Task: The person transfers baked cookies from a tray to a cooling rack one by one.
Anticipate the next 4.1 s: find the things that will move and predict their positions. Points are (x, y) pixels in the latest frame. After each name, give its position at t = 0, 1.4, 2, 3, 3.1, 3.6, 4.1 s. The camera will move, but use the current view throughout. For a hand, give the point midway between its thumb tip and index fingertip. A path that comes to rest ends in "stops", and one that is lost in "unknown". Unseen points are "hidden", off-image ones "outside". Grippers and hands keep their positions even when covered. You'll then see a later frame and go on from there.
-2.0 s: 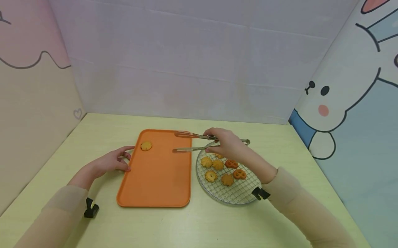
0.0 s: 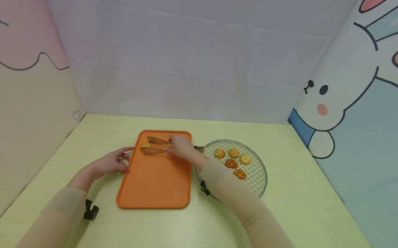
metal tongs: (170, 146) (168, 148) (168, 148) (181, 141) (184, 141) (193, 140) (207, 139)
round cookie with dark specks: (146, 147) (143, 147) (143, 151) (154, 144) (156, 143) (163, 144) (176, 143)
right hand: (166, 148) (165, 149) (166, 149) (179, 142) (181, 142) (191, 141) (204, 141)

